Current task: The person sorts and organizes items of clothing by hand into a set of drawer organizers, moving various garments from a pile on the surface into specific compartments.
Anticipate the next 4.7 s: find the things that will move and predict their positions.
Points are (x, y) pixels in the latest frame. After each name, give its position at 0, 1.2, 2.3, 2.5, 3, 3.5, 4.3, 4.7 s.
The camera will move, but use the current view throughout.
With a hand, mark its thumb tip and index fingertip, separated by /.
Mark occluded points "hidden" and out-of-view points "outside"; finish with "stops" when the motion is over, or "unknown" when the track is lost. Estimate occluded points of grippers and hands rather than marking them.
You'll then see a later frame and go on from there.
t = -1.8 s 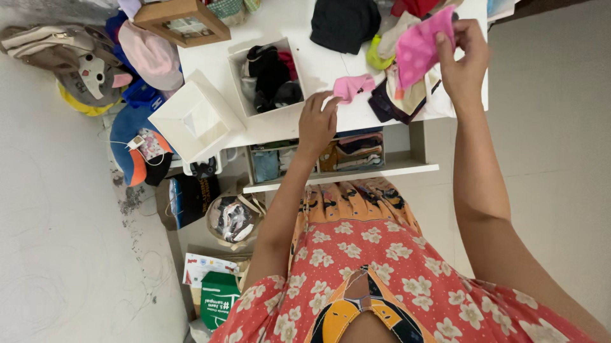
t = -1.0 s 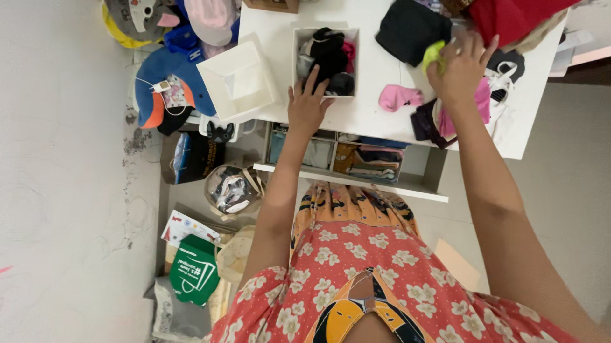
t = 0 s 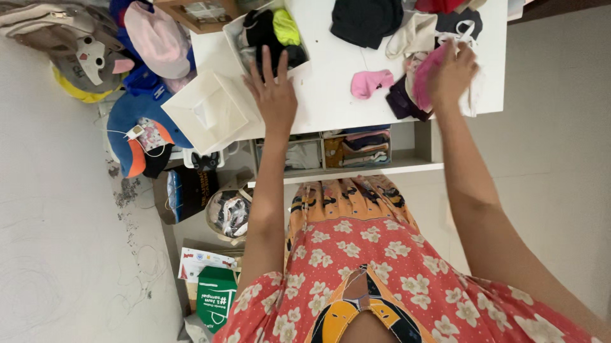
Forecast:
bright pink patterned cloth: (429, 74) (299, 121) (297, 116) (294, 157) stops
white organizer box of socks: (266, 42) (244, 80) stops
orange and white striped cloth: (413, 69) (413, 69) (414, 75) (410, 74) (381, 91) (358, 97) (333, 107) (345, 90)
left hand: (291, 80)/(284, 57) (300, 112)/(301, 104) (326, 118)/(316, 96) (340, 108)/(333, 84) (358, 81)/(357, 69) (347, 82)/(351, 73) (319, 79)/(320, 71) (301, 91)/(301, 80)
right hand: (434, 64)/(443, 42) (326, 107)/(324, 68) (421, 68)/(427, 58) (423, 52)/(424, 50) (395, 63)/(393, 60) (360, 97)/(352, 73) (360, 73)/(357, 70) (374, 54)/(370, 56)

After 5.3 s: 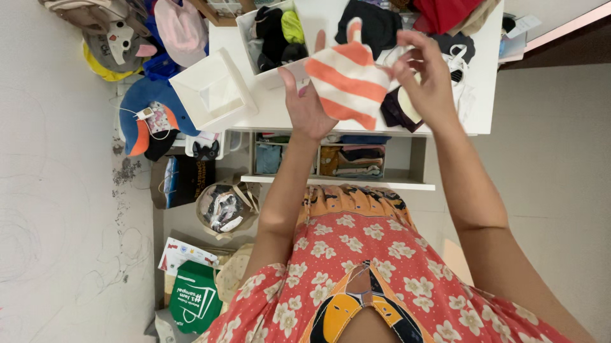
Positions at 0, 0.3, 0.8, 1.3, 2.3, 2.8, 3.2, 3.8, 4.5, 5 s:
orange and white striped cloth: (347, 82) (367, 107) (402, 80) (434, 67) (467, 77) (511, 71) (523, 71) (424, 75) (315, 99) (323, 104)
left hand: (277, 68)/(324, 34) (286, 65)/(348, 42) (349, 80)/(333, 38) (376, 88)/(373, 60) (383, 69)/(397, 51) (433, 86)/(429, 50) (412, 55)/(411, 39) (374, 54)/(374, 59) (312, 113)/(313, 101) (308, 123)/(317, 112)
right hand: (392, 68)/(388, 58) (408, 75)/(373, 77) (433, 57)/(443, 24) (469, 59)/(475, 27) (506, 66)/(515, 36) (540, 71)/(562, 28) (570, 70)/(581, 53) (459, 62)/(452, 49) (337, 102)/(329, 95) (401, 114)/(393, 101)

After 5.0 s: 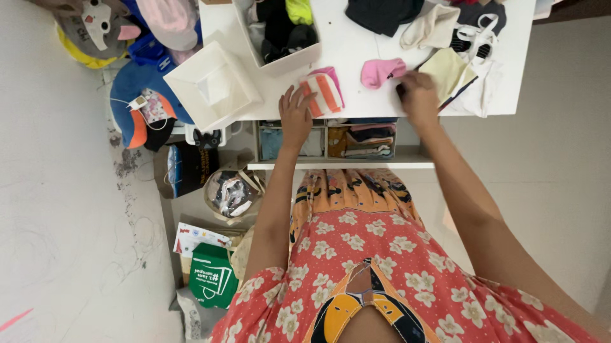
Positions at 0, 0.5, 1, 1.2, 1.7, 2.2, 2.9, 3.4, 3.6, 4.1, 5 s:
white square organizer box: (212, 86) (212, 86) (212, 86) (212, 86) (212, 86) (212, 86) (212, 86) (212, 86) (212, 86) (212, 86) (218, 73)
orange and white striped cloth: (321, 95) (320, 95) (316, 108) (316, 108) (316, 108) hidden hidden hidden hidden hidden hidden
pale yellow cloth: (447, 73) (436, 78) (463, 53) (397, 84) (311, 95) (316, 93) (314, 92) (308, 90) stops
stack of dark cloths: (406, 91) (406, 91) (406, 91) (406, 91) (406, 91) (433, 86) (425, 87) (383, 129) (371, 138) (320, 134) (134, 71)
left hand: (306, 109)/(316, 96) (319, 111)/(330, 100) (345, 135)/(352, 126) (358, 128)/(361, 120) (309, 101)/(298, 87) (310, 109)/(296, 92) (307, 107)/(287, 90) (329, 97)/(357, 92) (332, 100)/(353, 97) (321, 111)/(327, 100) (237, 114)/(213, 95)
right hand: (407, 94)/(399, 80) (449, 75)/(460, 68) (467, 54)/(470, 49) (411, 72)/(415, 66) (332, 90)/(335, 87) (412, 93)/(404, 72) (442, 76)/(457, 72) (382, 135)/(387, 123) (361, 146)/(363, 130) (347, 114)/(354, 91) (231, 80)/(229, 59)

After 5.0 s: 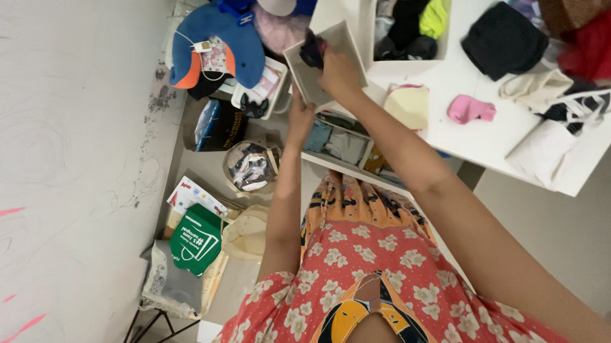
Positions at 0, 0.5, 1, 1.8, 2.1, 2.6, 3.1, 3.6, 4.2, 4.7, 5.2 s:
bright pink patterned cloth: hidden hidden hidden (423, 51) (325, 55) (312, 79) stops
white organizer box of socks: (409, 30) (409, 30) (409, 30) (409, 30) (409, 30) (409, 30) (409, 30) (409, 30) (394, 26) (387, 26) (387, 34)
white square organizer box: (326, 65) (334, 70) (338, 76) (331, 74) (332, 74) (335, 79) (336, 83) (337, 81) (312, 74) stops
pale yellow cloth: (408, 107) (408, 107) (408, 107) (404, 83) (317, 68) (304, 83) stops
stack of dark cloths: (312, 51) (309, 76) (320, 80) (316, 82) (317, 86) (312, 86) (319, 92) (306, 90) (292, 87) stops
light pink sock: (471, 110) (471, 110) (471, 110) (471, 110) (471, 110) (471, 110) (471, 114) (540, 84) (571, 98) outside outside
cream cloth with straps: (535, 89) (535, 89) (535, 89) (535, 89) (535, 89) (535, 89) (535, 89) (562, 81) (562, 104) outside outside
white cloth with straps: (544, 152) (544, 152) (544, 152) (544, 152) (544, 152) (544, 152) (544, 152) (544, 152) (544, 152) (544, 152) (574, 132)
left hand: (311, 106)/(296, 79) (324, 100)/(298, 74) (313, 85)/(292, 50) (314, 96)/(318, 69) (316, 99)/(309, 69) (324, 94)/(318, 73) (330, 90)/(312, 67) (343, 90)/(333, 67) (404, 26)/outside (393, 71)/outside (387, 82)/(388, 13)
right hand: (322, 72)/(329, 51) (313, 76)/(314, 77) (374, 98)/(374, 99) (405, 94)/(408, 76) (330, 79)/(332, 64) (364, 106)/(359, 98) (472, 118)/(486, 115) (530, 89)/(554, 81) (564, 104)/(600, 90) outside outside

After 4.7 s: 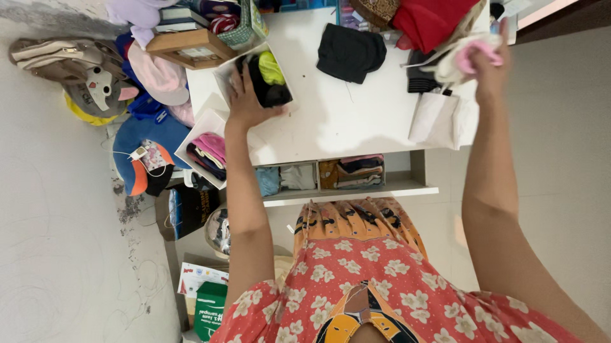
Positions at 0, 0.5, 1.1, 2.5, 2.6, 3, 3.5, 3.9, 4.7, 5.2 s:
white organizer box of socks: (255, 82) (262, 86) (261, 87) (263, 91) (257, 87) (253, 89) (257, 91) (255, 97) (253, 99) (261, 92)
light pink sock: (476, 56) (457, 25) (408, 82) (237, 68) (238, 70) (242, 75) (246, 81) (250, 85) (250, 85) hidden
cream cloth with straps: (460, 61) (445, 31) (412, 94) (202, 67) (218, 78) (236, 63) (227, 78) (219, 81) (221, 86) (237, 71)
white cloth with straps: (437, 120) (429, 102) (424, 112) (432, 89) stops
left hand: (284, 110)/(242, 62) (286, 119)/(257, 69) (290, 118)/(257, 68) (291, 109)/(267, 74) (293, 110)/(269, 76) (295, 114)/(271, 87) (298, 116)/(277, 87) (298, 119)/(278, 81) (300, 120)/(281, 82) (306, 119)/(292, 94)
right hand: (470, 54)/(490, 27) (452, 24)/(457, 22) (406, 83)/(414, 70) (240, 63)/(233, 50) (245, 78)/(234, 72) (252, 76)/(250, 74) (238, 93)/(253, 93) (239, 72)/(254, 73) (274, 75)/(267, 76) (264, 85)/(265, 80)

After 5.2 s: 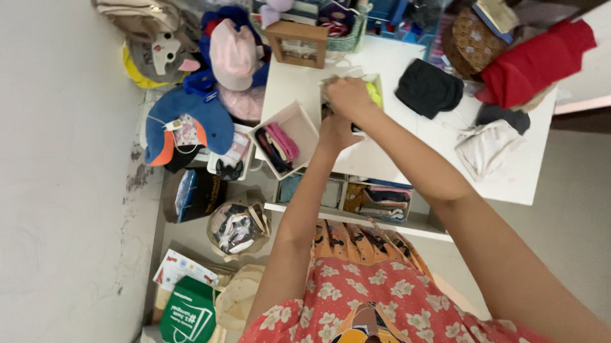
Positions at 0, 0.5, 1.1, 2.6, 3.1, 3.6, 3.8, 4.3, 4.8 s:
white organizer box of socks: (350, 105) (394, 111) stops
white square organizer box: (285, 140) (285, 140) (285, 140) (280, 129) (294, 123) (278, 132) stops
cream cloth with straps: (339, 80) (388, 84) (388, 84) (388, 84) (388, 84) (388, 84) hidden hidden hidden
white cloth with straps: (488, 148) (488, 148) (472, 145) (452, 144) (420, 153) stops
white drawer with six compartments: hidden hidden hidden hidden hidden (375, 177) (356, 192) (355, 216) (353, 218)
left hand: (362, 141)/(354, 115) (384, 150)/(370, 112) (375, 155)/(367, 126) (250, 140)/(240, 131) (238, 150)/(241, 138) (305, 198)/(303, 188) (338, 212)/(338, 203) (362, 239)/(363, 229) (359, 238)/(360, 230)
right hand: (335, 99)/(336, 95) (418, 125)/(421, 113) (476, 145)/(498, 144) (444, 146)/(466, 135) (415, 192)/(422, 174) (396, 196)/(398, 174) (388, 215)/(387, 193) (381, 239)/(383, 231) (412, 230)/(408, 229)

